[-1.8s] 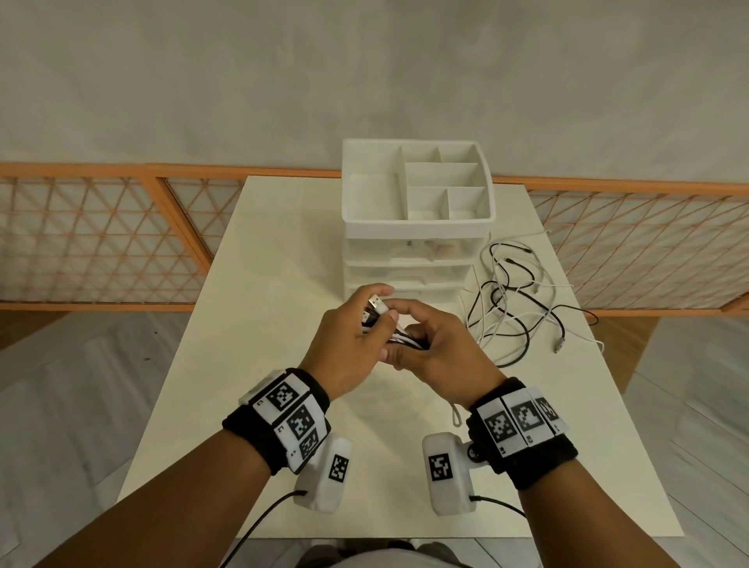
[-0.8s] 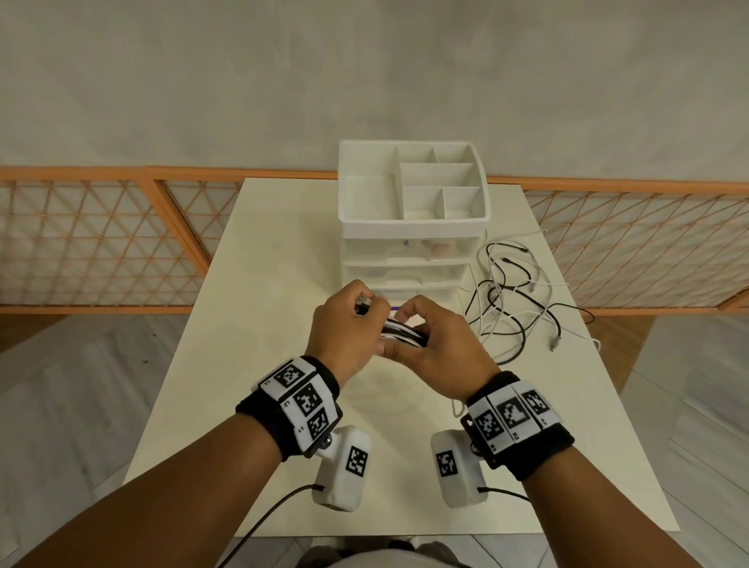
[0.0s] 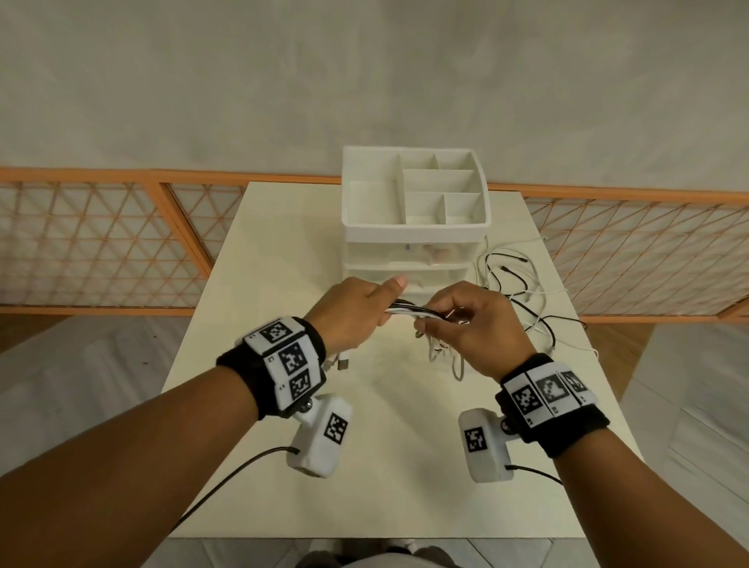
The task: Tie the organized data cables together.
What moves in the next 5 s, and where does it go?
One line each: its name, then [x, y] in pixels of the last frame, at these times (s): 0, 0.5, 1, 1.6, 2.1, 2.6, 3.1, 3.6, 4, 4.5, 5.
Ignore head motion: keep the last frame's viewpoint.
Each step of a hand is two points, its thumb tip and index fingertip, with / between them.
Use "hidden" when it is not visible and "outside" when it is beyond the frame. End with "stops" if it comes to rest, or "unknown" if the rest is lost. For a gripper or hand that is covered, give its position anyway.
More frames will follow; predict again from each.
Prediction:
bundle of black and white data cables: [419, 310] [413, 276] [393, 260] [379, 263] [396, 306] [382, 245] [387, 279] [389, 270] [398, 275] [427, 269] [445, 245]
left hand: [405, 270]/[381, 321] [364, 202]/[362, 248] [308, 162]/[311, 191] [300, 184]/[298, 218] [377, 257]/[358, 285] [304, 165]/[302, 203] [312, 196]/[314, 233] [343, 244]/[348, 271] [365, 255]/[371, 275] [360, 278]/[386, 320] [433, 209]/[420, 263]
right hand: [417, 322]/[425, 316] [431, 367]/[447, 369] [479, 349]/[481, 376] [476, 391]/[448, 351] [404, 283]/[396, 269] [487, 305]/[477, 294] [485, 338]/[480, 299] [393, 273]/[420, 296] [404, 274]/[390, 265] [466, 251]/[449, 246] [457, 255]/[469, 233]

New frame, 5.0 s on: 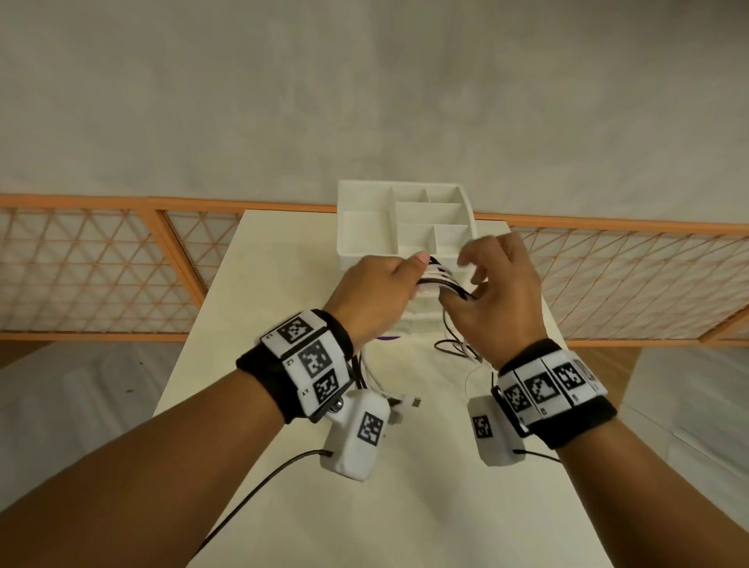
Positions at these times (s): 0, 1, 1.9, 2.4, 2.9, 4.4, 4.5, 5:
bundle of black and white data cables: [435, 276] [381, 275] [342, 250] [356, 280] [370, 301] [361, 298] [368, 306] [366, 306]
left hand: [424, 244]/[412, 293] [342, 239]/[323, 288] [281, 169]/[282, 216] [332, 205]/[330, 258] [365, 229]/[355, 279] [359, 227]/[353, 260] [379, 249]/[372, 278] [369, 248]/[354, 282]
right hand: [447, 285]/[458, 265] [466, 299]/[470, 304] [466, 400]/[466, 383] [448, 365]/[452, 363] [393, 281]/[396, 276] [422, 284]/[425, 262] [387, 266]/[388, 253] [386, 290]/[398, 287]

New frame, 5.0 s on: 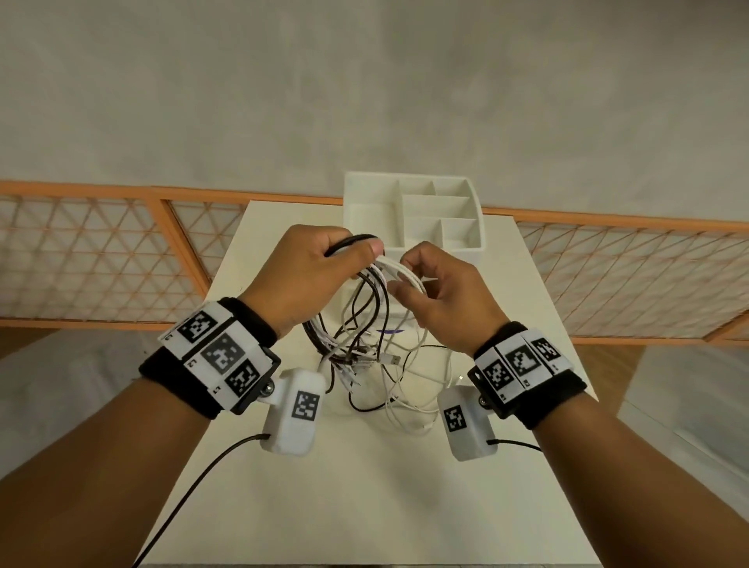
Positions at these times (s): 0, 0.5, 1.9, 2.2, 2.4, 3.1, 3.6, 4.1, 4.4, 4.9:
bundle of black and white data cables: [372, 299] [356, 242] [327, 218] [325, 226] [337, 232] [402, 247] [399, 243] [425, 275] [443, 297] [483, 213]
left hand: [376, 240]/[361, 275] [315, 165]/[310, 203] [272, 122]/[279, 167] [270, 131]/[280, 175] [300, 143]/[304, 188] [377, 193]/[362, 240] [361, 184]/[326, 231] [400, 236]/[363, 272] [379, 305]/[356, 350] [374, 267]/[385, 286]
right hand: [392, 283]/[405, 280] [446, 366]/[447, 331] [494, 404]/[517, 365] [492, 398]/[499, 374] [493, 386]/[500, 356] [414, 298]/[427, 317] [493, 338]/[517, 289] [444, 309]/[472, 334] [497, 252]/[514, 283] [582, 161]/[571, 140]

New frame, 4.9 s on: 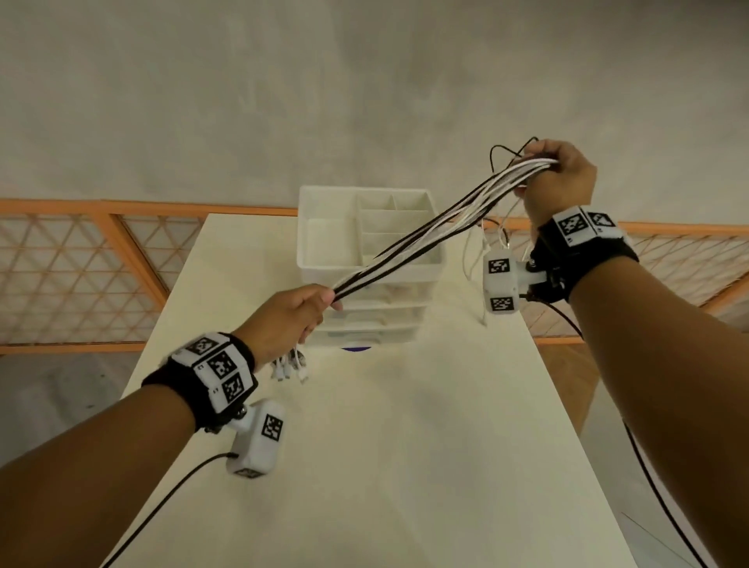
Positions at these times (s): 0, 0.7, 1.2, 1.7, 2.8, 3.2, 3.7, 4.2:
bundle of black and white data cables: [439, 232] [417, 400] [383, 403] [349, 415] [386, 416] [357, 412] [343, 424] [347, 417]
left hand: [328, 291]/[341, 310] [322, 368]/[321, 385] [322, 413]/[307, 427] [327, 422]/[320, 425] [336, 428]/[339, 415] [338, 392]/[333, 401] [304, 368]/[331, 402] [311, 374]/[312, 390]
right hand: [535, 177]/[523, 156] [478, 388]/[477, 344] [374, 407]/[385, 420] [343, 422]/[318, 405] [403, 434]/[398, 401] [316, 424]/[307, 384] [311, 424]/[296, 391] [320, 440]/[335, 429]

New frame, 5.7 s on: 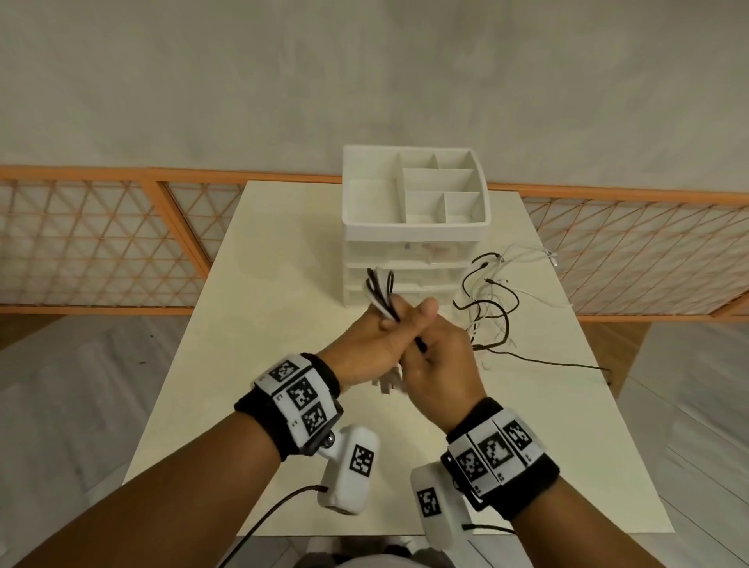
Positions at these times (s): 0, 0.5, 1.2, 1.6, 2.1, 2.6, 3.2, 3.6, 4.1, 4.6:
bundle of black and white data cables: [396, 314] [371, 308] [358, 313] [364, 312] [401, 346] [379, 301] [373, 280] [363, 291] [358, 286] [322, 251]
left hand: [437, 302]/[423, 337] [361, 246]/[382, 298] [349, 247]/[368, 280] [382, 246]/[373, 288] [422, 367]/[407, 363] [384, 296]/[382, 320] [406, 276]/[376, 297] [399, 264]/[392, 279] [382, 256]/[397, 267] [330, 231]/[337, 208]
right hand: [397, 326]/[380, 318] [376, 356]/[405, 313] [384, 362]/[400, 355] [388, 360]/[431, 376] [442, 345]/[449, 350] [426, 312]/[415, 313] [433, 283]/[415, 265] [386, 313]/[364, 296] [384, 329]/[371, 277] [424, 352]/[430, 319]

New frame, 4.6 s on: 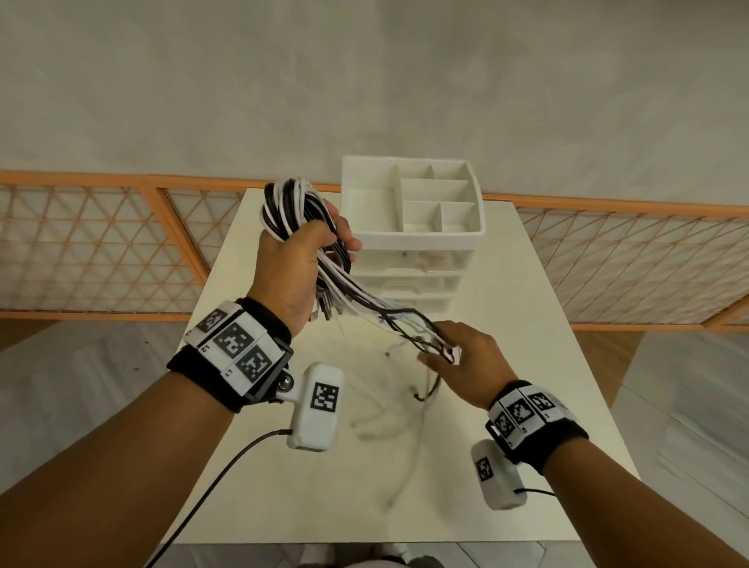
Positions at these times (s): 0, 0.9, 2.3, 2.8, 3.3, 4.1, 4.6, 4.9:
bundle of black and white data cables: [322, 258] [345, 282] [361, 295] [350, 286] [358, 283] [401, 326] [370, 300] [376, 304]
left hand: [330, 239]/[337, 217] [375, 272]/[378, 271] [408, 263]/[384, 271] [366, 261]/[362, 261] [384, 280]/[386, 277] [424, 344]/[417, 316] [408, 275]/[399, 279] [415, 277]/[407, 280]
right hand: [421, 358]/[426, 326] [399, 317]/[423, 343] [382, 302]/[368, 290] [374, 333]/[375, 272] [388, 366]/[380, 340] [421, 328]/[437, 333] [426, 291]/[409, 307] [406, 301]/[401, 307]

